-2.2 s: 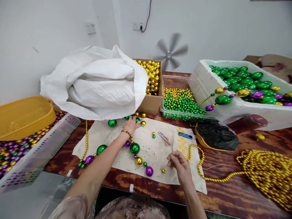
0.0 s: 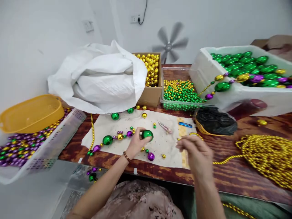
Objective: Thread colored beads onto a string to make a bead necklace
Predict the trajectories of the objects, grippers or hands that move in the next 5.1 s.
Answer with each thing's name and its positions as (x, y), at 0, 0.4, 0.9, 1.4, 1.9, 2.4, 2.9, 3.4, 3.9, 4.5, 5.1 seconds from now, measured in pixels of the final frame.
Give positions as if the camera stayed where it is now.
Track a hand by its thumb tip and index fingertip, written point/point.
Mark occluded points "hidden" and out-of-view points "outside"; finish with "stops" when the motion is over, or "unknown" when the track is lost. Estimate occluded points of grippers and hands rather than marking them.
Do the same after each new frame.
long beading needle: (173, 135) (165, 144) (154, 143) (151, 142) (153, 137) (169, 129) (164, 130) (161, 130) (159, 129) (158, 130) (155, 130)
large green oval bead: (147, 135) (151, 129) (147, 120) (146, 120) (150, 123) (171, 135) (166, 138) (164, 139) (162, 138) (161, 138) (158, 137)
small purple bead: hidden hidden hidden hidden hidden hidden hidden hidden hidden (131, 122) (145, 118)
left hand: (150, 138)/(147, 131) (151, 127)/(150, 125) (145, 117)/(147, 113) (145, 117)/(144, 114) (150, 124)/(147, 118) (149, 124)/(151, 123) (132, 125)/(135, 126) (131, 125)/(132, 124) (122, 133)/(122, 132) (131, 123)/(133, 123) (145, 117)/(146, 116)
right hand: (183, 140)/(183, 138) (166, 151)/(163, 152) (158, 157)/(154, 158) (156, 156)/(153, 157) (156, 149)/(153, 150) (172, 142)/(171, 145) (169, 144)/(168, 147) (167, 144)/(167, 148) (165, 144)/(165, 147) (165, 143)/(164, 148) (164, 142)/(162, 146)

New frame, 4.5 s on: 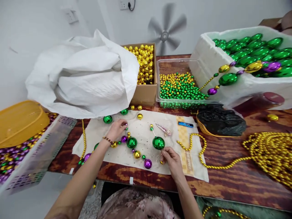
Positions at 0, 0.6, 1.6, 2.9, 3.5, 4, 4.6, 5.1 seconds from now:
long beading needle: (155, 134) (150, 135) (156, 133) (171, 127) (160, 137) (160, 136) (167, 127) (160, 133)
large green oval bead: (158, 143) (155, 143) (161, 143) (175, 144) stops
small purple bead: (124, 125) (138, 122) (158, 136) hidden (179, 147) stops
round gold bead: (140, 116) (140, 116) (140, 116) (143, 116) (150, 117) (155, 120) (169, 136) (165, 141)
small green bead: (151, 129) (151, 129) (151, 129) (151, 129) (151, 129) (151, 129) (151, 129) (151, 123)
left hand: (125, 126)/(127, 126) (138, 121)/(140, 120) (159, 130)/(158, 131) (144, 113)/(146, 112) (147, 111)/(152, 113) (153, 116)/(155, 117) (147, 128)/(150, 128) (151, 123)/(152, 122)
right hand: (162, 150)/(162, 154) (160, 150)/(159, 153) (165, 149)/(164, 152) (174, 140)/(169, 139) (167, 149)/(162, 149) (165, 146)/(160, 147) (171, 144)/(168, 144) (168, 148)/(165, 149)

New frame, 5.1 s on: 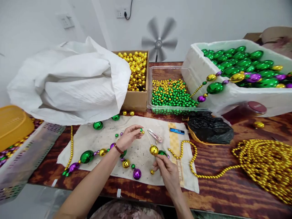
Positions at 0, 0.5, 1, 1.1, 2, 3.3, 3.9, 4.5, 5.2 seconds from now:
long beading needle: (150, 141) (148, 144) (146, 143) (145, 142) (147, 144) (143, 142) (142, 143) (150, 150) (152, 147)
round gold bead: (154, 150) (153, 152) (152, 153) (152, 152) (152, 152) (150, 155) (150, 156) (151, 153) (154, 152)
small green bead: (141, 130) (138, 130) (136, 130) (134, 128) (142, 137) (146, 147) (146, 148) (148, 147) (151, 145)
round purple bead: hidden hidden hidden hidden hidden (135, 132) (135, 130) (146, 140) (148, 138)
small gold bead: (143, 133) (143, 133) (143, 133) (143, 133) (143, 133) (143, 133) (143, 133) (143, 133) (142, 126)
left hand: (141, 130)/(143, 129) (138, 129)/(141, 127) (136, 128)/(139, 127) (135, 127)/(137, 127) (142, 133)/(144, 131) (134, 129)/(137, 127) (133, 127)/(137, 126) (143, 137)/(148, 134) (143, 125)/(144, 126)
right hand: (157, 158)/(154, 158) (157, 159)/(153, 159) (157, 160)/(152, 161) (156, 160)/(152, 160) (155, 158)/(152, 159) (155, 162)/(152, 163) (155, 164)/(152, 164) (153, 158)/(151, 161) (157, 159)/(156, 161)

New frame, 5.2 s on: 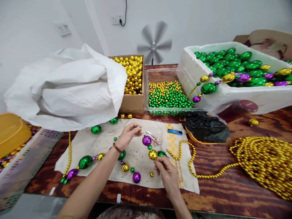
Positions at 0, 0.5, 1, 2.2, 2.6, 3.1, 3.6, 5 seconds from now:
long beading needle: (151, 149) (148, 149) (148, 149) (143, 124) (138, 135) (139, 129) (145, 116) hidden
round gold bead: (153, 155) (151, 155) (150, 154) (147, 140) (145, 152) (144, 156) (144, 160) (144, 160)
small green bead: (150, 147) (147, 147) (147, 147) hidden (141, 150) hidden hidden (143, 158)
round purple bead: (146, 141) (144, 141) (143, 140) (145, 133) (138, 146) (138, 147) hidden hidden
small gold bead: (140, 128) (138, 130) (140, 132) (143, 125) (138, 141) (138, 143) hidden hidden
left hand: (141, 128)/(142, 128) (138, 130)/(141, 127) (141, 134)/(142, 125) (143, 125)/(144, 124) (139, 131)/(140, 132) (134, 128)/(136, 127) (146, 146)/(149, 146) (140, 149)/(142, 149)
right hand: (156, 161)/(155, 164) (155, 162)/(153, 165) (154, 161)/(153, 160) (150, 140)/(147, 137) (147, 143)/(144, 142) (138, 140)/(136, 142) (142, 127)/(144, 130) unknown

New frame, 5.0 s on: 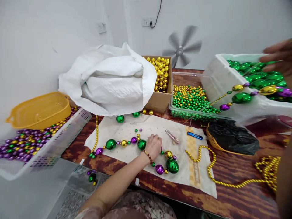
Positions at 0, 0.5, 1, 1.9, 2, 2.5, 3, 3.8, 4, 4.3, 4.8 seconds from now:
long beading needle: hidden (178, 113) (165, 122) (156, 134) (155, 134) (158, 132) (165, 112) (156, 124) (154, 124) (153, 125) (153, 108)
large green oval bead: (120, 119) (121, 117) (143, 123) (149, 116) (149, 115) (154, 118) (167, 123) (157, 131) (156, 131) (156, 132) (161, 119)
small purple bead: (141, 130) (141, 130) (141, 130) (141, 130) (141, 130) (141, 130) (141, 130) (143, 119) (145, 115) (146, 115) (155, 112)
left hand: (160, 143)/(161, 144) (125, 120)/(121, 115) (143, 121)/(142, 116) (147, 113)/(147, 110) (147, 113)/(147, 109) (154, 118)/(154, 111) (146, 119)/(147, 117) (144, 118)/(145, 118) (146, 114)/(145, 114) (147, 114)/(146, 113) (157, 110)/(157, 109)

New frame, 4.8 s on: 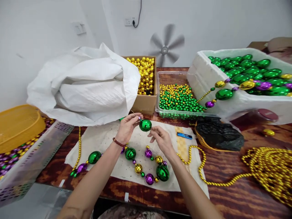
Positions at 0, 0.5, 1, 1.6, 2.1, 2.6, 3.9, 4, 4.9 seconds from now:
long beading needle: (136, 114) (143, 123) (156, 114) (163, 95) (148, 120) (146, 139) (142, 137) (140, 126) (142, 123)
large green oval bead: (146, 125) (147, 138) (155, 136) (159, 145) stops
small purple bead: (139, 118) (148, 137) (156, 131) (155, 133) stops
round gold bead: (139, 117) (139, 117) (139, 117) (140, 116) (135, 124) (134, 125) (136, 124) (141, 130) (145, 135)
left hand: (140, 117)/(140, 115) (145, 118)/(147, 118) (138, 117)/(140, 116) (142, 118)/(142, 114) (134, 120)/(137, 119) (134, 125)/(135, 121) (137, 126)/(137, 121) (140, 129)/(140, 124) (123, 139)/(126, 139)
right hand: (151, 132)/(150, 133) (155, 133)/(153, 132) (156, 122)/(154, 123) (162, 108)/(160, 110) (153, 138)/(150, 137) (149, 149)/(147, 151) (145, 146)/(142, 148) (145, 142)/(142, 144) (146, 143)/(145, 144)

